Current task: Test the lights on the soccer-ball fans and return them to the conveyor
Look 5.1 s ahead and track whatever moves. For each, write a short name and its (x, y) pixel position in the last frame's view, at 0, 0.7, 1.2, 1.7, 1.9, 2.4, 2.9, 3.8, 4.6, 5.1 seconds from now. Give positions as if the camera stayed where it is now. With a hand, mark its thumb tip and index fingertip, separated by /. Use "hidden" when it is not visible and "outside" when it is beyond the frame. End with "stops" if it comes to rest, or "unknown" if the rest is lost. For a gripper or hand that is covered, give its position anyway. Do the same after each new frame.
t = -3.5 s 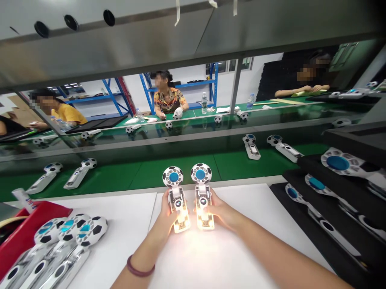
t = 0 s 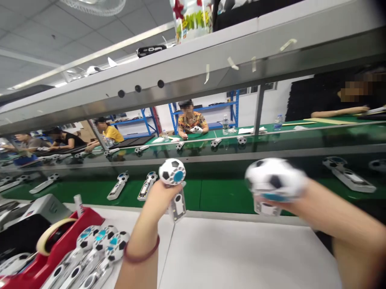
soccer-ball handheld fan: (175, 189) (207, 181) stops
soccer-ball handheld fan: (271, 186) (301, 180) stops
soccer-ball handheld fan: (148, 185) (148, 185) (149, 185) (161, 171) (171, 159) (240, 187) (247, 188) (234, 208) (230, 212) (230, 215)
soccer-ball handheld fan: (118, 185) (118, 185) (118, 185) (139, 171) (159, 158) (210, 168) (212, 216) (215, 233) (206, 221) (207, 221)
left hand: (181, 185)/(178, 185) (167, 184)/(156, 177) (147, 192)/(141, 190) unknown
right hand: (252, 190)/(252, 186) (260, 160)/(271, 143) (251, 162)/(256, 148) (235, 172)/(236, 157) (208, 194)/(209, 176) (229, 188)/(219, 172) (226, 172)/(223, 177) (224, 209)/(226, 198) (230, 223)/(230, 208) (229, 230)/(228, 212)

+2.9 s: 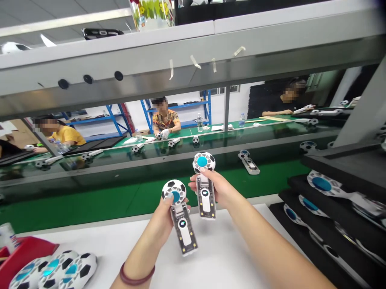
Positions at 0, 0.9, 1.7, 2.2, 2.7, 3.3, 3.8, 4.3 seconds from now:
soccer-ball handheld fan: (205, 185) (202, 204) (200, 208) (200, 210) (200, 213) (197, 216) stops
soccer-ball handheld fan: (180, 217) (184, 233) (178, 221) (179, 221) (181, 219) (181, 220) stops
left hand: (176, 193)/(179, 192) (183, 222)/(170, 210) (187, 228)/(183, 209) (186, 227)/(178, 209) (188, 225)/(177, 208) (188, 225)/(179, 209) (188, 227)/(179, 210) (187, 229)/(179, 210)
right hand: (197, 169)/(195, 174) (198, 204)/(200, 193) (204, 217)/(204, 202) (204, 223)/(203, 207) (201, 228)/(200, 207) stops

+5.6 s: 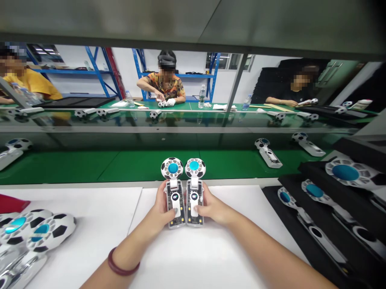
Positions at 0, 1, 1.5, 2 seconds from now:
soccer-ball handheld fan: (195, 191) (208, 189) (247, 176) (347, 139)
soccer-ball handheld fan: (174, 193) (162, 203) hidden hidden
left hand: (181, 206)/(170, 180) (169, 200)/(168, 188) unknown
right hand: (191, 209)/(191, 184) (209, 192)/(200, 180) unknown

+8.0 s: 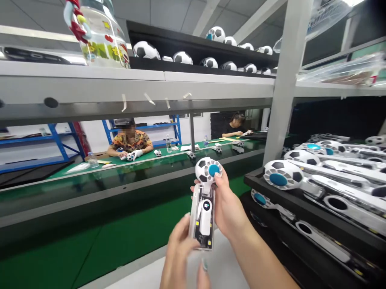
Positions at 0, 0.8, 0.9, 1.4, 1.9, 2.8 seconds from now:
soccer-ball handheld fan: (205, 204) (199, 231) (200, 230) (197, 230) (188, 226) (162, 221)
right hand: (216, 171)/(214, 164) (191, 191)/(194, 175) (193, 190)/(194, 177) (189, 192)/(191, 179) (194, 184)/(192, 175) (176, 205)/(163, 205)

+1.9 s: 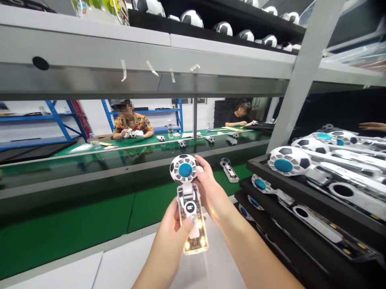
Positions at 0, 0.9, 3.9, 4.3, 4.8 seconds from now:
soccer-ball handheld fan: (189, 203) (163, 196) (112, 195) (129, 197) (129, 197)
soccer-ball handheld fan: hidden (52, 221) (52, 221) (52, 221) (73, 215)
left hand: (194, 208)/(190, 193) (170, 206)/(166, 184) (101, 179)/(122, 183) (114, 201)/(111, 199) (68, 221)/(53, 224)
right hand: (196, 165)/(194, 157) (178, 183)/(165, 183) (161, 238)/(155, 230) (159, 241)/(154, 238) (160, 242)/(154, 239)

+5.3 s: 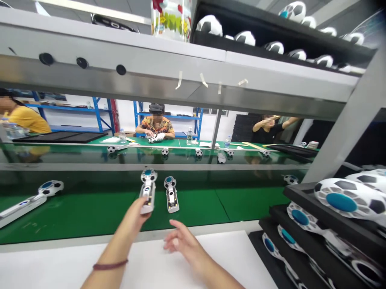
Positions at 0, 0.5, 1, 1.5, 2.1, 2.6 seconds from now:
soccer-ball handheld fan: (147, 190) (164, 223) (172, 228) stops
left hand: (147, 197)/(149, 198) (167, 203)/(166, 201) (177, 218)/(177, 207) (181, 236)/(179, 221) stops
right hand: (172, 241)/(169, 222) (172, 255)/(169, 238) (171, 266)/(168, 232) (174, 265)/(169, 236) stops

